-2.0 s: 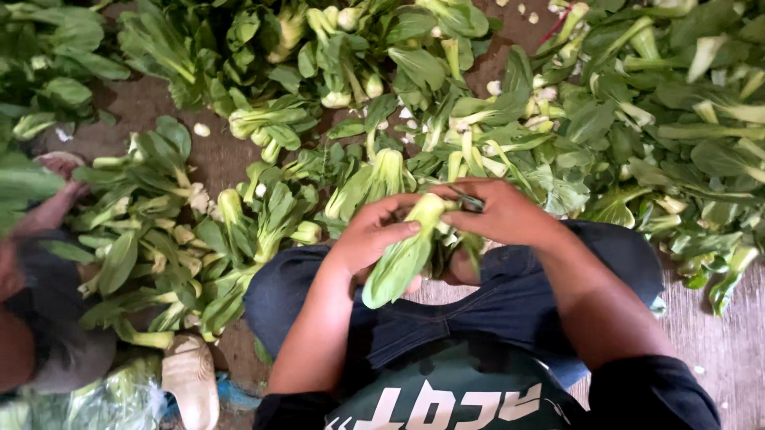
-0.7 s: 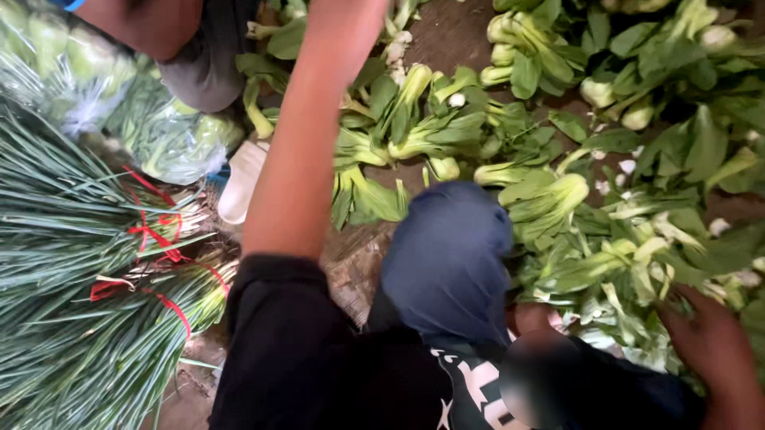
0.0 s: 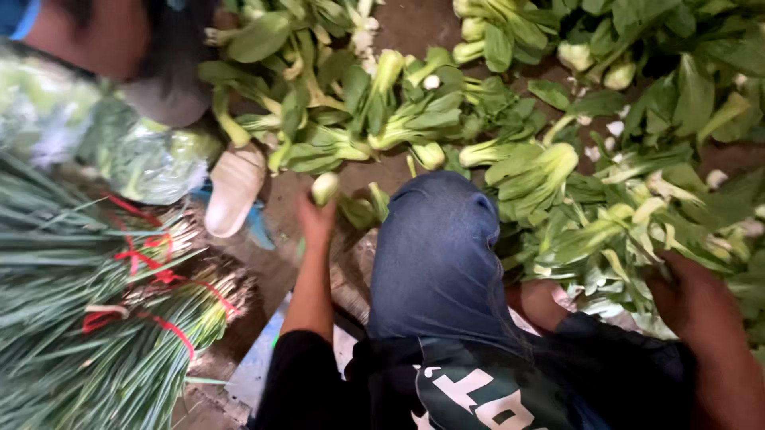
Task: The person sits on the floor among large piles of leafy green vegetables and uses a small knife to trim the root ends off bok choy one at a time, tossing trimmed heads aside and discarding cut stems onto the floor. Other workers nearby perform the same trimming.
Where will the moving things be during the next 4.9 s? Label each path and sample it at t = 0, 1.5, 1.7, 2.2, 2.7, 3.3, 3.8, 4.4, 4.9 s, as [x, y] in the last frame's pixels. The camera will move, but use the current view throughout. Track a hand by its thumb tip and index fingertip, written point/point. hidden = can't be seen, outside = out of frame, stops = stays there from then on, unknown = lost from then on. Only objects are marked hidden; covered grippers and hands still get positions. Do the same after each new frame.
small knife: hidden [735, 269] [713, 269] [672, 275] [673, 247] [617, 265] [661, 291] [671, 256] [681, 211]
leafy bok choy head: [381, 87] [381, 87] [389, 70] [386, 68] [555, 134] [590, 237] [580, 255] [589, 250] [564, 212]
right hand: [644, 276]/[658, 252] [703, 255]/[720, 245] [687, 259]/[702, 251] [651, 266]/[666, 254] [664, 257]/[689, 225] [630, 286]/[652, 256] [627, 297]/[659, 246] [622, 270]/[638, 233] [627, 224]/[632, 199]

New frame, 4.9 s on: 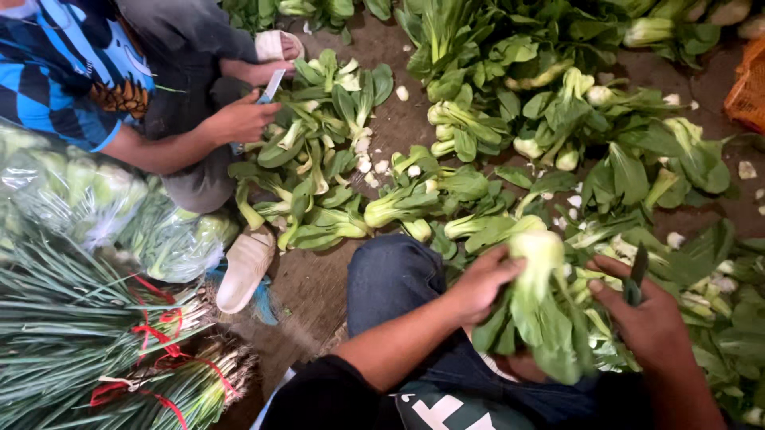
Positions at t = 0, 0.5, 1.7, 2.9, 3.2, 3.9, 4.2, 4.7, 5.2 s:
small knife: [636, 275] [629, 301] [610, 310] [577, 335] [585, 328] [608, 322] [622, 314] [644, 301] [678, 327]
large bok choy head: [398, 204] [398, 204] [571, 261] [568, 318] [568, 321] [576, 291] [625, 304] hidden hidden
plump bok choy head: [509, 232] [509, 232] [509, 232] [509, 232] [509, 232] [509, 232] [509, 232] [509, 232] [538, 234]
left hand: [516, 258]/[530, 247] [370, 64]/[367, 40] [568, 292]/[571, 214] [560, 349]/[578, 296] [560, 353]/[578, 298] [567, 302]/[560, 262] [577, 307]/[538, 262] [409, 63]/[413, 54] [547, 247]/[526, 210]
right hand: [592, 290]/[594, 267] [600, 297]/[608, 278] [576, 307]/[609, 258] [609, 353]/[608, 312] [609, 350]/[613, 314] [578, 328]/[612, 285] [629, 297]/[644, 286] [619, 288]/[630, 272] [651, 311]/[665, 293]

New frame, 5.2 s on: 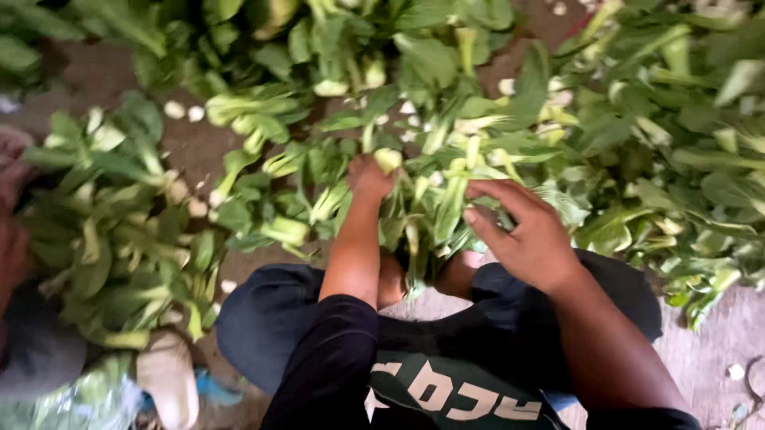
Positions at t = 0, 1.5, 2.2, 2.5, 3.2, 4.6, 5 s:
small knife: [496, 215] [453, 246] [441, 199] [437, 182] hidden hidden [444, 157]
plump bok choy head: [386, 164] [436, 256] [433, 283] [491, 296] [488, 285] [405, 240] [385, 208]
left hand: [404, 166]/[367, 144] [444, 259]/[410, 208] [421, 249]/[415, 220] [447, 224]/[440, 188] [452, 222]/[441, 181] [431, 231]/[409, 166] [411, 195]/[408, 156]
right hand: [469, 216]/[473, 189] [477, 253]/[467, 216] [456, 206]/[453, 185] [419, 226]/[408, 181] [423, 224]/[422, 185] [486, 146]/[481, 122] [420, 186]/[425, 138]

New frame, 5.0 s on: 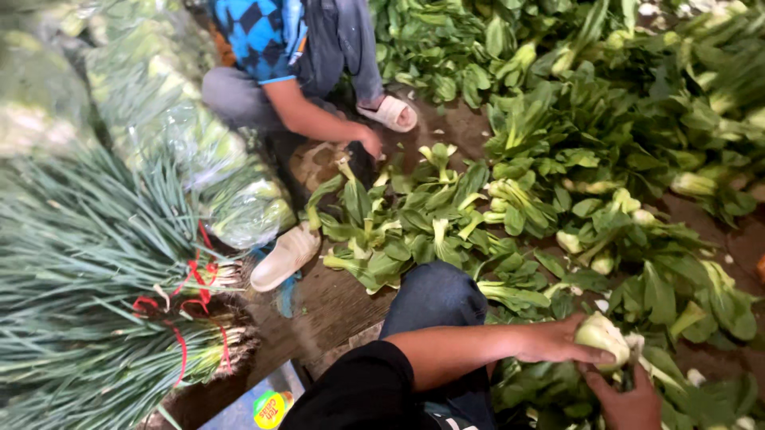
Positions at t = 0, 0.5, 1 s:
small knife: [626, 375] [647, 383] hidden
plump bok choy head: [600, 343] [606, 360] [602, 347]
left hand: [609, 360]/[616, 340] [598, 372]/[599, 333] [593, 357]/[580, 335]
right hand: [587, 370]/[620, 349] [599, 382]/[620, 365] [603, 360]/[625, 360]

